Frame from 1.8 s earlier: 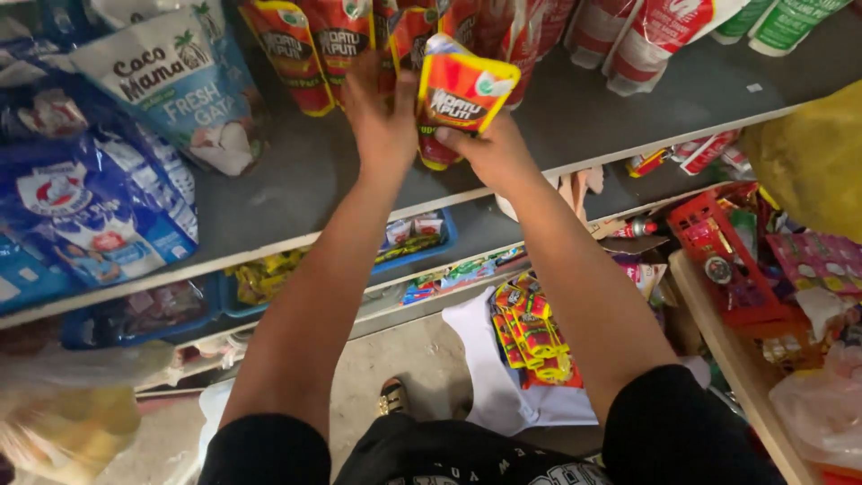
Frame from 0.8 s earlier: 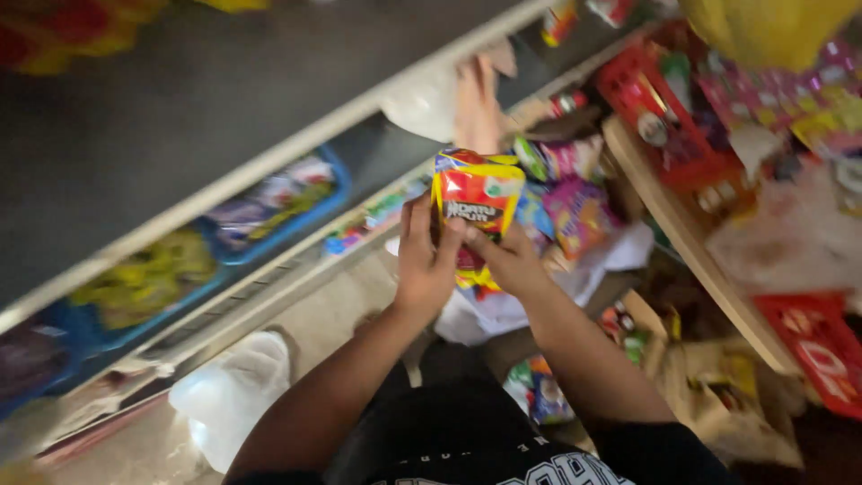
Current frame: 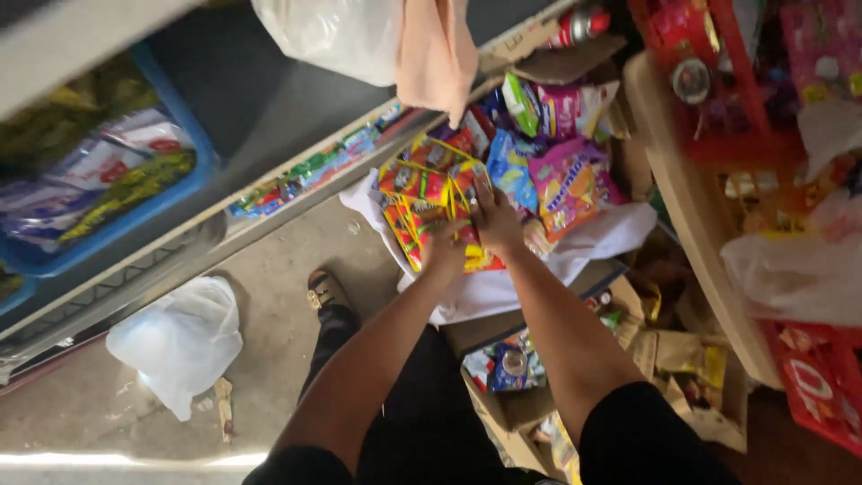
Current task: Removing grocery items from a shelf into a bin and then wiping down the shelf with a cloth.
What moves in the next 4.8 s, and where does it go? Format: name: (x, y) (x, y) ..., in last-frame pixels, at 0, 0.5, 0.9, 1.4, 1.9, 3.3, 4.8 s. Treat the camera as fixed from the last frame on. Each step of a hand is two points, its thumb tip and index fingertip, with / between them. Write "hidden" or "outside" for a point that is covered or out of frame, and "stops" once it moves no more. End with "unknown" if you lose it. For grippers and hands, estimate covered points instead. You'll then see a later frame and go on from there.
red and yellow Datu Puti pouches: (461, 216) (469, 254) (469, 254) hidden hidden hidden hidden
red and yellow Datu Puti pouches: hidden hidden hidden hidden hidden outside (423, 227)
left hand: (461, 239)/(463, 220) (318, 299)/(309, 309) unknown
right hand: (472, 206)/(480, 176) (421, 236)/(413, 221) unknown

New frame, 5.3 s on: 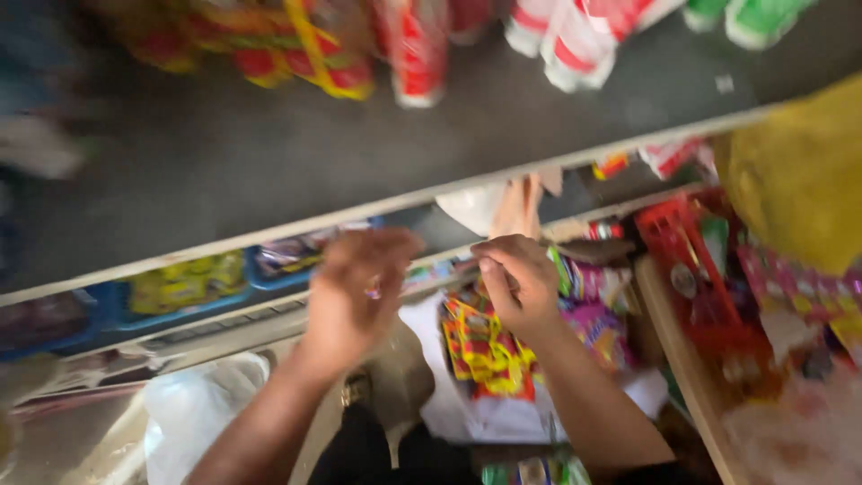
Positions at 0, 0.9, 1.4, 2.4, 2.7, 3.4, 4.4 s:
red and yellow Datu Puti pouches: (307, 47) (312, 37) (274, 64) (383, 285) (571, 302) (545, 329) (517, 344)
left hand: (409, 277)/(415, 249) (319, 52)/outside (279, 59)/(261, 23) (384, 245)/(381, 189) (547, 286)/(549, 262) (533, 343)/(534, 331) (315, 75)/(281, 51)
right hand: (487, 260)/(476, 253) (373, 93)/(411, 20) (349, 88)/(378, 52) (526, 252)/(535, 209) (630, 304)/(622, 270) (543, 344)/(549, 329) (468, 228)/(461, 208)

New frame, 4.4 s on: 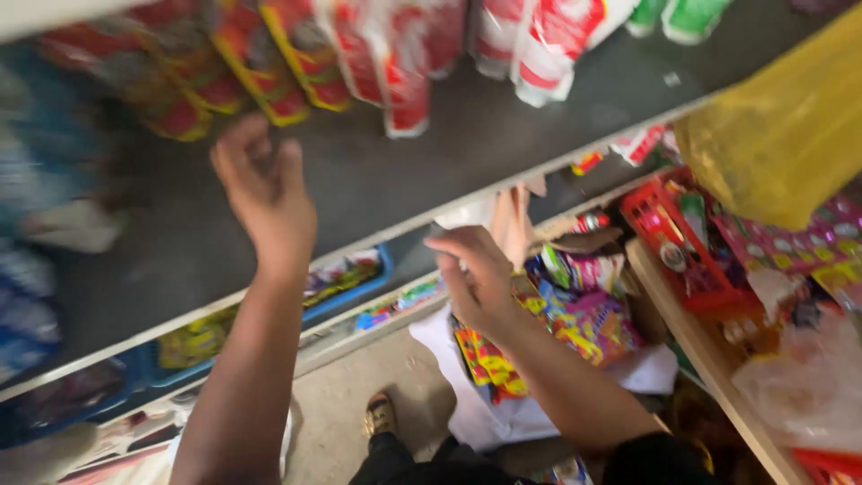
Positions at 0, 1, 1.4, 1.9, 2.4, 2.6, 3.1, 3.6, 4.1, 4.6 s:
red and yellow Datu Puti pouches: (269, 65) (362, 109) (360, 127) (306, 149) (323, 157) (314, 202) (502, 288) (523, 342) (512, 319) (510, 306)
left hand: (294, 147)/(261, 134) (357, 53)/(336, 10) (325, 74)/(330, 78) (222, 90)/(129, 49) (246, 87)/(222, 71) (271, 153)/(227, 127) (466, 268)/(470, 245) (506, 350)/(499, 335) (510, 354)/(499, 332) (469, 277)/(465, 274)
right hand: (450, 252)/(440, 236) (356, 118)/(360, 95) (357, 134)/(380, 76) (317, 157)/(315, 133) (329, 169)/(324, 136) (345, 205)/(338, 145) (514, 300)/(505, 258) (515, 339)/(515, 335) (503, 341)/(527, 307) (503, 270)/(501, 268)

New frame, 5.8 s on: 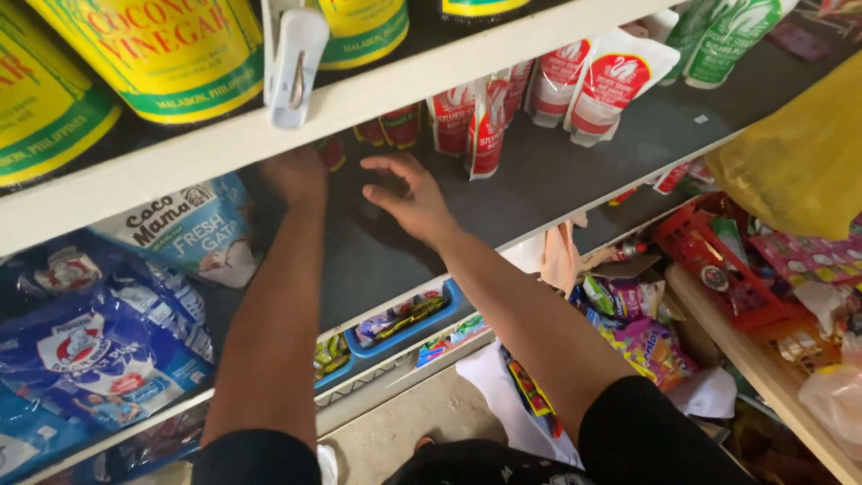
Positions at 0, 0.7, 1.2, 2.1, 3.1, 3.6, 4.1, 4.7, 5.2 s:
red and yellow Datu Puti pouches: (327, 151) (428, 181) (432, 200) (595, 312) (554, 355) (556, 370) (556, 370) hidden hidden
red and white Silver Swan pouches: (474, 128) (474, 128) (474, 128) (474, 128) (474, 128) (474, 128) (474, 128) (432, 136) (484, 152)
left hand: (304, 129)/(283, 121) (350, 132)/(338, 123) (373, 129)/(363, 117) (572, 296)/(574, 282) (558, 367)/(535, 331) (564, 358)/(560, 327) (430, 173)/(409, 147) (421, 129)/(416, 107) (399, 106)/(394, 77)
right hand: (366, 194)/(365, 168) (418, 192)/(428, 159) (418, 209)/(425, 179) (601, 326)/(599, 298) (555, 360)/(567, 335) (559, 358)/(573, 332) (531, 220)/(528, 200) (437, 166)/(449, 118) (481, 171)/(485, 154)

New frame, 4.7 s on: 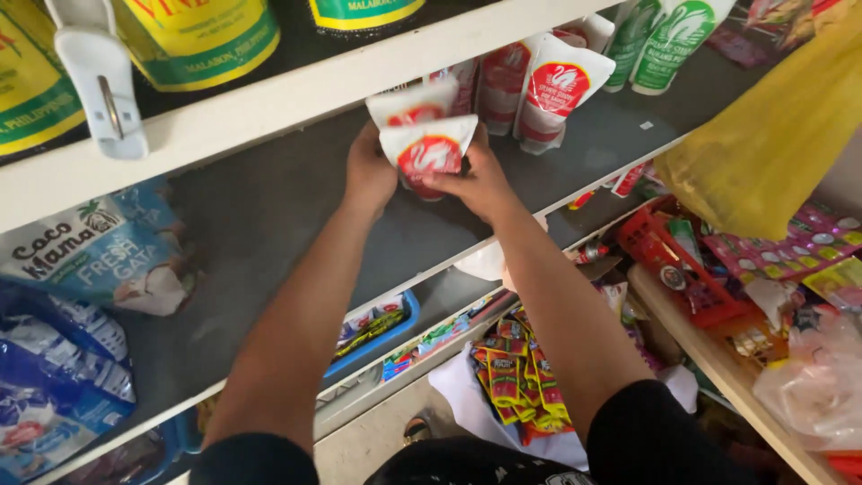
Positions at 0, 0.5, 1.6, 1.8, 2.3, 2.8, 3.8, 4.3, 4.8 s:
red and white Silver Swan pouches: (426, 145) (481, 161) (621, 222) (643, 279) (601, 400) (582, 371) (625, 390) stops
red and yellow Datu Puti pouch: hidden (401, 116) (553, 238) (591, 258) (561, 389) (557, 364) (588, 380) stops
red and white Silver Swan pouches: (555, 94) (555, 94) (555, 94) (555, 94) (555, 94) (555, 94) (555, 94) (599, 85) (573, 96)
left hand: (413, 137)/(407, 115) (387, 113)/(382, 83) (519, 237)/(517, 219) (591, 276)/(588, 250) (566, 376)/(560, 371) (559, 366)/(535, 349) (564, 268)/(570, 262) (465, 91)/(410, 53) (470, 87)/(458, 63)
right hand: (430, 175)/(441, 125) (475, 180)/(480, 162) (591, 236)/(586, 206) (645, 296)/(632, 252) (603, 404)/(598, 399) (584, 376)/(581, 371) (608, 258)/(601, 244) (563, 114)/(645, 63) (545, 123)/(577, 80)

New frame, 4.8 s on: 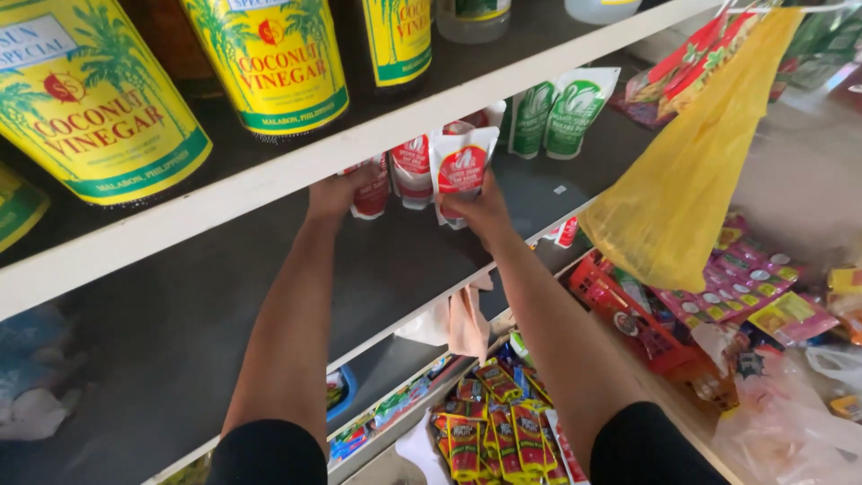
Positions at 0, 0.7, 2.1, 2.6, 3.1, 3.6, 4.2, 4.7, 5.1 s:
red and white Silver Swan pouches: (461, 172) (416, 212) (540, 419) (508, 415) (497, 405) (517, 396) (535, 398) stops
red and white Silver Swan pouch: hidden hidden hidden hidden hidden hidden hidden (402, 184) (412, 200)
left hand: (375, 172)/(363, 154) (381, 187)/(377, 195) (538, 394)/(534, 393) (487, 404)/(483, 401) (494, 415)/(469, 397) (521, 447)/(526, 412) (506, 448)/(500, 426) (409, 210)/(409, 205) (389, 210)/(364, 193)
right hand: (441, 196)/(466, 159) (427, 222)/(430, 187) (565, 436)/(558, 405) (511, 425)/(513, 416) (522, 415)/(536, 396) (540, 419)/(550, 400) (537, 372)/(542, 355) (485, 189)/(507, 157) (463, 168)/(486, 140)

